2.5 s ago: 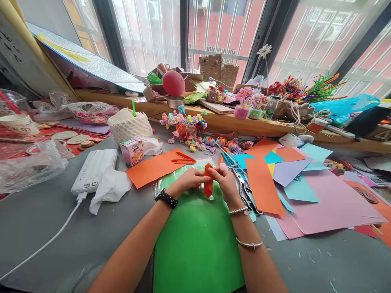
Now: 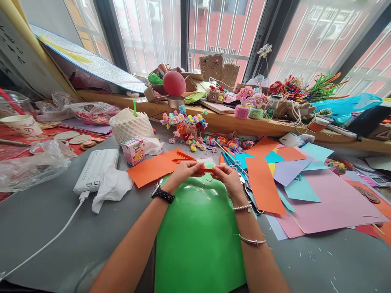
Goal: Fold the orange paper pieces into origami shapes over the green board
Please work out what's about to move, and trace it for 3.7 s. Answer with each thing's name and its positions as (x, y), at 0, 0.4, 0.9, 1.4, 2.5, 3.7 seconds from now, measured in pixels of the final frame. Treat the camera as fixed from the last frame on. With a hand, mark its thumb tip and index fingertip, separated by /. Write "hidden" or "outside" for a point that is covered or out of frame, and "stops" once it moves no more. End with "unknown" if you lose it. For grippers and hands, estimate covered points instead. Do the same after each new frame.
left hand: (206, 165)/(206, 170) (206, 171)/(206, 169) (205, 169)/(199, 164) (206, 166)/(206, 165) (205, 165)/(200, 161) (204, 165)/(198, 160)

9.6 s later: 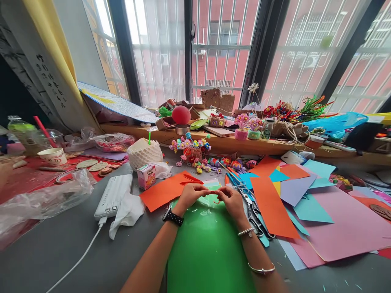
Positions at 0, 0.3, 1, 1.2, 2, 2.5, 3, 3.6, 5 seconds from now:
folded orange paper strip: (213, 192) (193, 176) stops
long orange paper sheet: (272, 207) (272, 207) (276, 206) (279, 204) (259, 173) (246, 166) stops
left hand: (211, 191)/(210, 194) (193, 177)/(192, 180) (193, 180)/(194, 183) (203, 190)/(203, 191) (222, 203)/(221, 192) (214, 189)/(215, 190) (228, 181)/(227, 179) (222, 169)/(225, 170) (206, 187)/(200, 176)
right hand: (217, 191)/(216, 194) (227, 186)/(226, 187) (240, 194)/(255, 192) (243, 189)/(260, 185) (242, 186)/(247, 178) (227, 191)/(224, 190) (232, 188)/(227, 189) (229, 189)/(225, 189) (228, 192)/(224, 190)

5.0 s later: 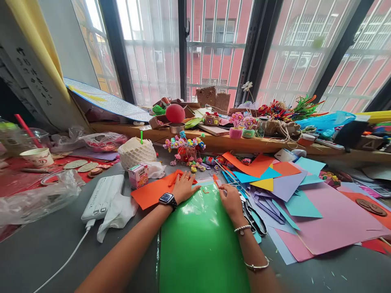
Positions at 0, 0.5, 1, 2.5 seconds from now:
orange paper sheet: (158, 190) (158, 190) (158, 190) (204, 196)
left hand: (200, 186)/(194, 175) (205, 187)/(202, 177) (218, 202)/(216, 189) (197, 190)/(197, 186)
right hand: (222, 190)/(218, 188) (221, 192)/(218, 189) (230, 195)/(226, 187) (217, 189)/(215, 186)

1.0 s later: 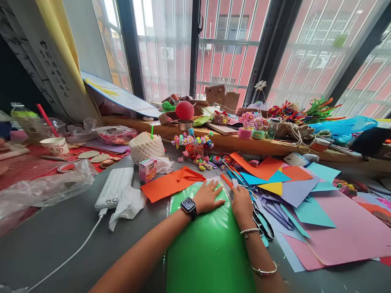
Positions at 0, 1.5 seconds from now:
orange paper sheet: (169, 185) (212, 195)
left hand: (225, 202)/(223, 188) (204, 188)/(204, 184)
right hand: (237, 195)/(233, 188) (225, 189)/(223, 186)

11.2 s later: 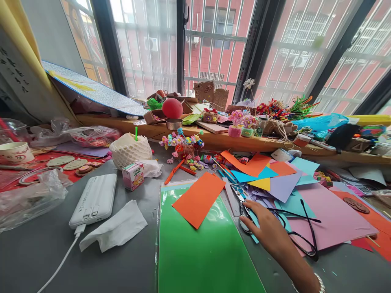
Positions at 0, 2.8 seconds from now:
right hand: (244, 216)/(243, 205) (212, 188)/(210, 186)

